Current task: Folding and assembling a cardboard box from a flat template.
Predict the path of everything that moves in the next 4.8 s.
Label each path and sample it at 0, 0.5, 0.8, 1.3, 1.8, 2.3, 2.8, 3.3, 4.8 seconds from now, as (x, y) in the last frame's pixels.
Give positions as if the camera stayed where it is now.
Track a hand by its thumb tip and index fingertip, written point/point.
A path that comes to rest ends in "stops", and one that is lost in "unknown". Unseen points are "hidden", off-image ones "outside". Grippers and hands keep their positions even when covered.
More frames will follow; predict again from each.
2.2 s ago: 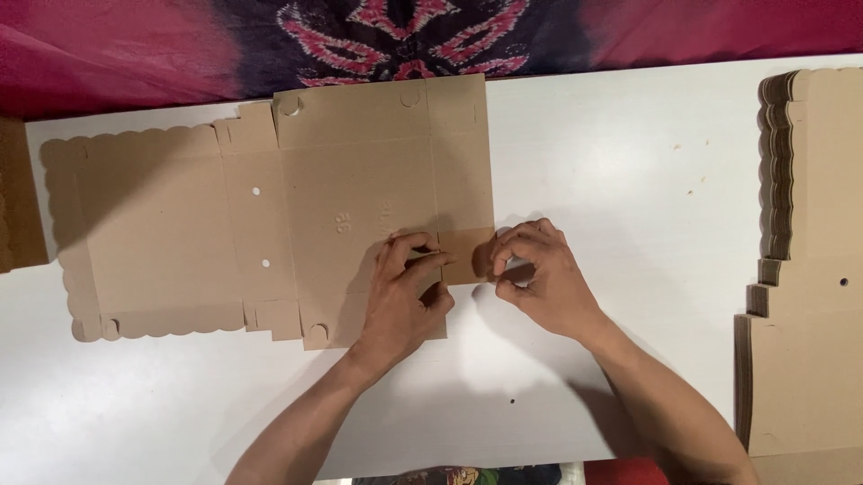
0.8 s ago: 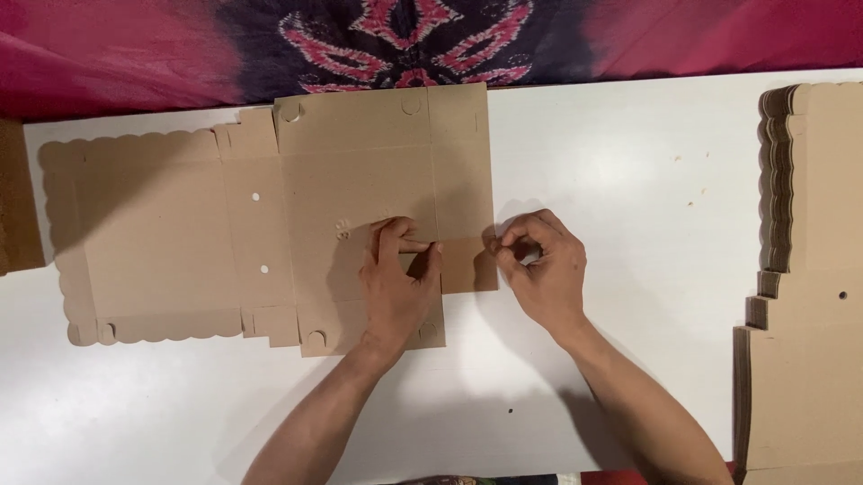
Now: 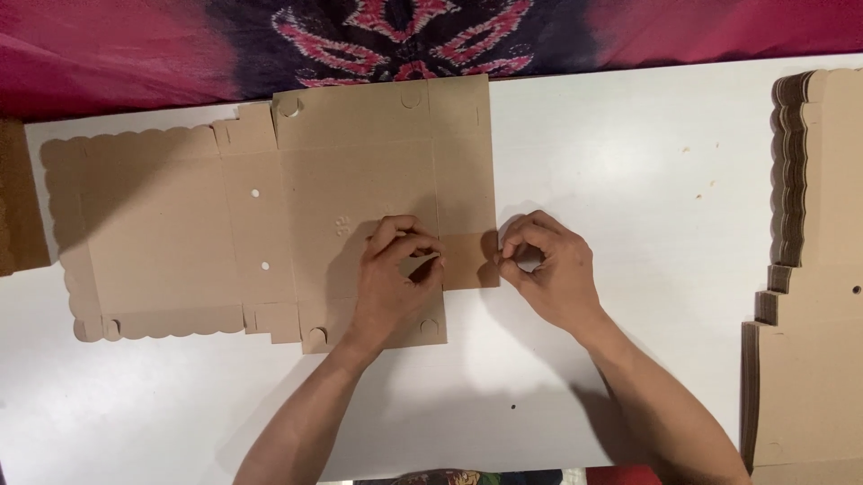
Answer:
left hand: (444, 255)/(440, 250) (443, 290)/(451, 262) (443, 294)/(452, 262) (460, 292)/(452, 259) (453, 294)/(450, 262) (440, 295)/(451, 263) (441, 295)/(440, 274) (445, 293)/(438, 277) (443, 291)/(429, 280)
right hand: (501, 258)/(506, 261) (496, 283)/(493, 268) (496, 287)/(489, 269) (482, 289)/(489, 274) (486, 289)/(488, 269) (498, 290)/(490, 267) (477, 289)/(485, 272) (462, 292)/(480, 268) (497, 284)/(500, 268)

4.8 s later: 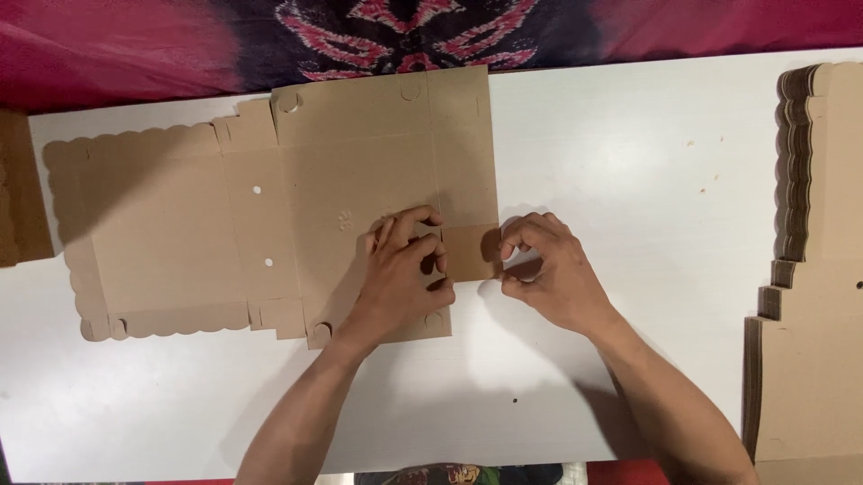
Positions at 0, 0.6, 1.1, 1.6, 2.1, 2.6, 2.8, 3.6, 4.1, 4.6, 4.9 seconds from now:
left hand: (448, 285)/(434, 274) (471, 284)/(443, 273) (455, 286)/(433, 273) (465, 282)/(438, 273) (445, 288)/(426, 275) (444, 288)/(426, 276) (445, 279)/(430, 272) (435, 231)/(429, 242) (439, 255)/(427, 246) (443, 282)/(429, 265) (442, 286)/(424, 271)
right hand: (502, 278)/(505, 262) (489, 280)/(499, 265) (467, 283)/(489, 268) (485, 283)/(494, 268) (504, 279)/(505, 267) (504, 277)/(506, 266) (504, 270)/(506, 263) (502, 225)/(509, 225) (502, 261)/(506, 247) (507, 277)/(508, 254) (502, 281)/(505, 257)

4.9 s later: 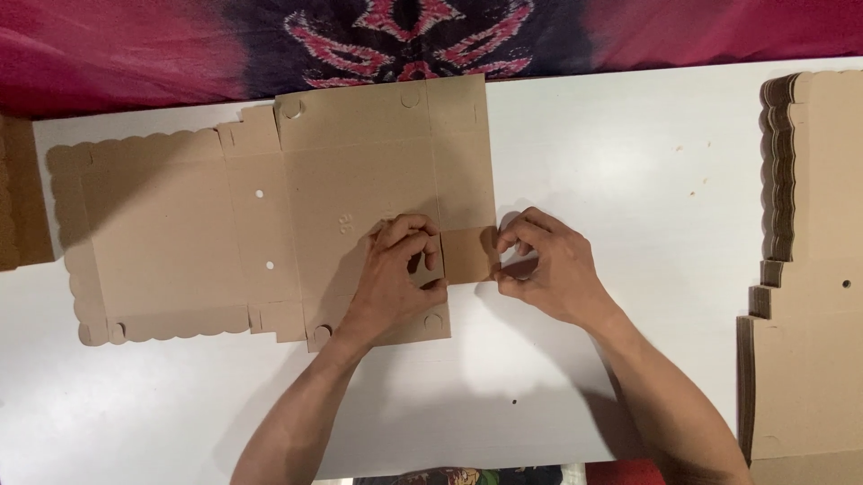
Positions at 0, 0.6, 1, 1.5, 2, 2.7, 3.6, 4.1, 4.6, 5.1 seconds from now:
left hand: (442, 287)/(425, 271) (444, 289)/(427, 279) (447, 290)/(431, 290) (465, 285)/(436, 285) (444, 292)/(426, 288) (441, 291)/(426, 287) (436, 237)/(425, 259) (441, 250)/(424, 264) (444, 283)/(426, 272) (440, 290)/(424, 273)
right hand: (500, 281)/(503, 257) (505, 281)/(504, 258) (498, 282)/(502, 263) (483, 283)/(495, 263) (498, 283)/(500, 263) (502, 274)/(499, 259) (504, 241)/(509, 244) (506, 253)/(512, 252) (506, 279)/(507, 264) (506, 285)/(505, 267)

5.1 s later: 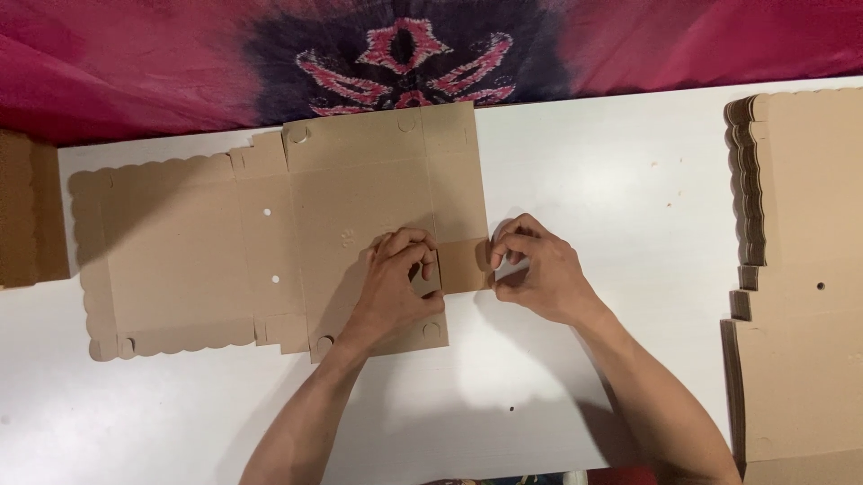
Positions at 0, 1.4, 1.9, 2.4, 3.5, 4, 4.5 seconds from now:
left hand: (438, 298)/(422, 282) (450, 297)/(432, 282) (456, 298)/(434, 280) (438, 300)/(427, 282) (441, 305)/(438, 250) (444, 269)/(437, 247) (446, 268)/(440, 249)
right hand: (500, 291)/(498, 274) (489, 292)/(494, 276) (482, 293)/(489, 275) (496, 292)/(496, 274) (499, 295)/(485, 243) (495, 297)/(484, 246) (490, 275)/(486, 246)

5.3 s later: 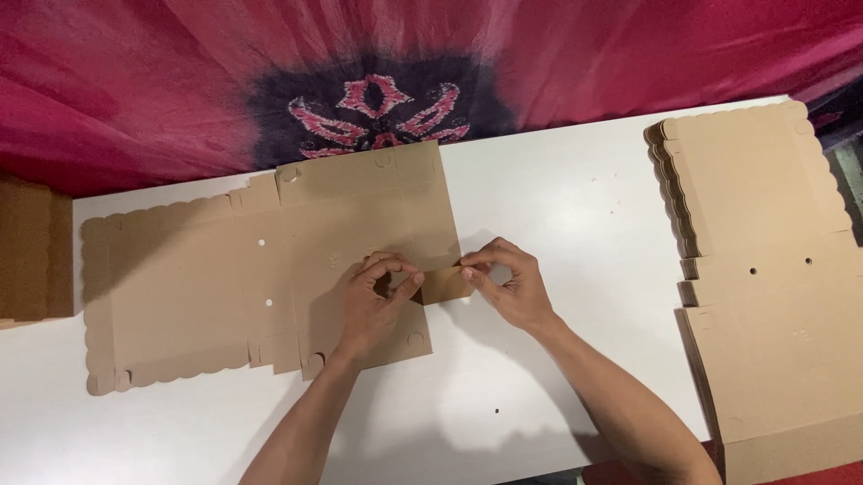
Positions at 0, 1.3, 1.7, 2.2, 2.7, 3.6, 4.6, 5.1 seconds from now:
brown cardboard box template: (289, 265) (290, 266) (290, 266) (289, 264) (291, 265) (292, 266) (325, 277) (356, 300)
left hand: (420, 272)/(416, 273) (432, 312)/(423, 280) (435, 330)/(426, 283) (440, 348)/(433, 283) (443, 355)/(436, 286) (445, 352)/(439, 297) (467, 327)/(466, 295) (489, 338)/(491, 301)
right hand: (463, 272)/(459, 263) (473, 304)/(470, 296) (477, 319)/(468, 302) (480, 331)/(466, 305) (481, 344)/(464, 312) (459, 329)/(452, 308) (482, 316)/(482, 296) (517, 298)/(522, 271)

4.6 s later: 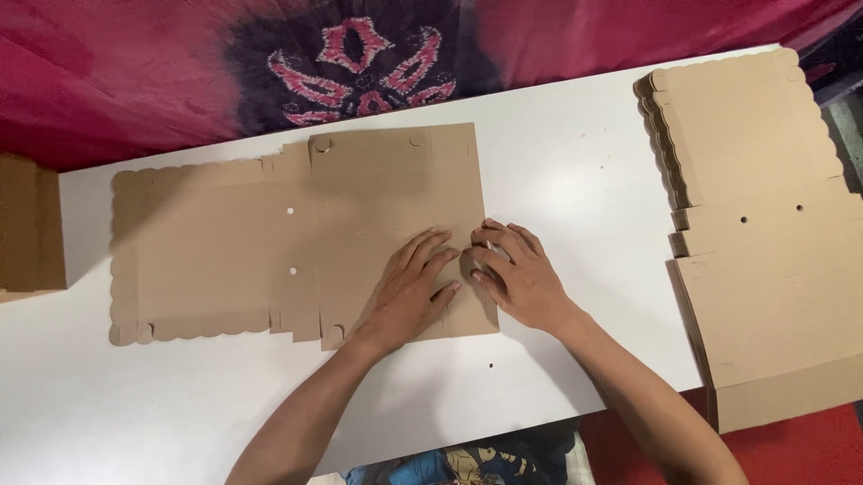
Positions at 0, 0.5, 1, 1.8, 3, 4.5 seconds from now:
brown cardboard box template: (314, 238) (346, 261) (350, 259) (353, 262) stops
left hand: (458, 283)/(457, 253) (481, 293)/(482, 259) (447, 251)/(411, 214) (450, 256)/(417, 219) (461, 215)/(438, 219) (485, 227)/(439, 214)
right hand: (474, 274)/(473, 255) (508, 254)/(513, 229) (511, 251)/(516, 230) (498, 255)/(524, 237) (502, 271)/(516, 237) (489, 341)/(473, 250)

